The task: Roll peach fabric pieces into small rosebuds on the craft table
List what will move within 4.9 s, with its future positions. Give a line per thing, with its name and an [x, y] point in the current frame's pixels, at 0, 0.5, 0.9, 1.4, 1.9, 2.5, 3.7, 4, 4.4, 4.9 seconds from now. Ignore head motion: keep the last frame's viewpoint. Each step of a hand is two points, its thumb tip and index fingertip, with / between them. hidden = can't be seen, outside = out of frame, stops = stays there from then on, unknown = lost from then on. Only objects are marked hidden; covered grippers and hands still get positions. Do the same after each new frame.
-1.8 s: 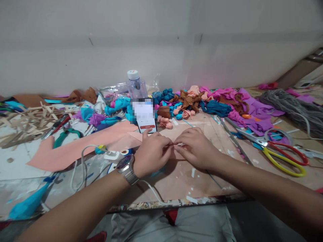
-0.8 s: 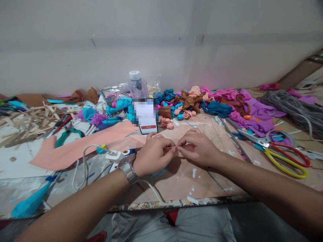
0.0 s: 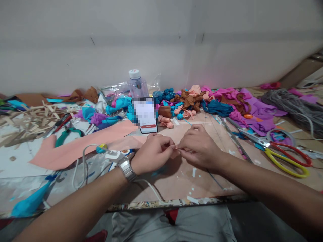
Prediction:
peach fabric strip with twisted edge: [176, 151] [178, 151] [180, 152] [181, 150] [180, 151] [181, 148] [177, 139] [176, 144] [177, 146] [178, 151]
left hand: [173, 146]/[174, 154] [175, 148]/[175, 151] [176, 148]/[176, 152] [176, 146]/[176, 150] [177, 147]/[176, 151] [176, 146]/[176, 149] [165, 140]/[166, 144] [163, 140]/[165, 142] [163, 144]/[166, 145] [175, 149]/[173, 153]
right hand: [179, 148]/[180, 151] [178, 147]/[178, 150] [179, 148]/[180, 151] [182, 142]/[181, 148] [180, 147]/[181, 149] [179, 144]/[180, 147] [189, 134]/[190, 138] [192, 141]/[192, 144] [191, 143]/[191, 147] [182, 148]/[181, 150]

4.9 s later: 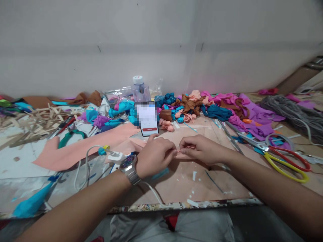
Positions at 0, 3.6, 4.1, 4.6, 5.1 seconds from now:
left hand: [176, 151]/[174, 155] [173, 148]/[171, 152] [172, 149]/[171, 153] [173, 148]/[171, 153] [174, 145]/[172, 150]

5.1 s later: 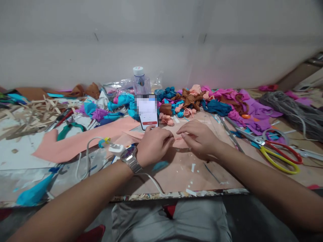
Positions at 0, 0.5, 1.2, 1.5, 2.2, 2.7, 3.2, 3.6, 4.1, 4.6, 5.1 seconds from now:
left hand: [173, 138]/[172, 143] [176, 140]/[173, 145] [177, 143]/[174, 145] [173, 140]/[171, 143] [168, 136]/[166, 141] [171, 141]/[171, 144] [174, 141]/[172, 146] [175, 143]/[172, 147] stops
right hand: [183, 134]/[178, 135] [178, 141]/[177, 143] [179, 142]/[178, 143] [185, 138]/[183, 139] [194, 121]/[196, 130] [177, 145]/[176, 145] stops

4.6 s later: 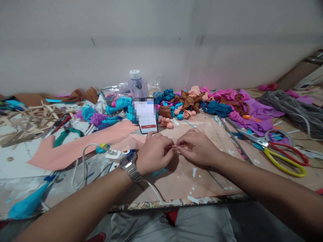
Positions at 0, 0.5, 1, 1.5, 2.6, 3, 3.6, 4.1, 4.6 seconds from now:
left hand: [174, 149]/[172, 153] [174, 148]/[171, 153] [174, 149]/[173, 153] [171, 146]/[171, 154] [176, 148]/[173, 154] [175, 146]/[172, 153] [174, 146]/[172, 153] [172, 146]/[171, 152] [174, 146]/[174, 146]

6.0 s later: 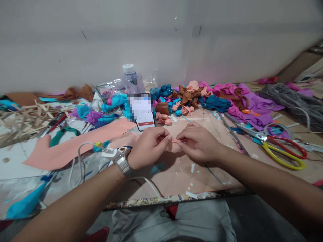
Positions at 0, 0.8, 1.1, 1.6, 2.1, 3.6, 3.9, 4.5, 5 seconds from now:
peach fabric strip with twisted edge: [175, 145] [175, 146] [175, 146] [173, 148] [174, 144] [174, 148] [174, 148] [175, 147] [179, 150]
left hand: [170, 137]/[168, 145] [175, 140]/[174, 145] [174, 142]/[174, 144] [173, 141]/[170, 151] [175, 144]/[175, 147] [174, 145]/[174, 150] [173, 144]/[173, 149] [173, 145]/[172, 149] [175, 147]/[175, 149]

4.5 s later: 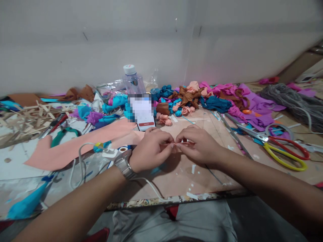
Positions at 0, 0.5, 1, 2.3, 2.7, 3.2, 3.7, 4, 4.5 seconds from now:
right hand: [177, 146]/[178, 146] [182, 147]/[179, 149] [181, 147]/[181, 148] [180, 147]/[179, 148] [180, 147]/[179, 148] [180, 149]/[182, 150] [183, 133]/[191, 141] [176, 149]/[179, 149] [178, 148]/[180, 150]

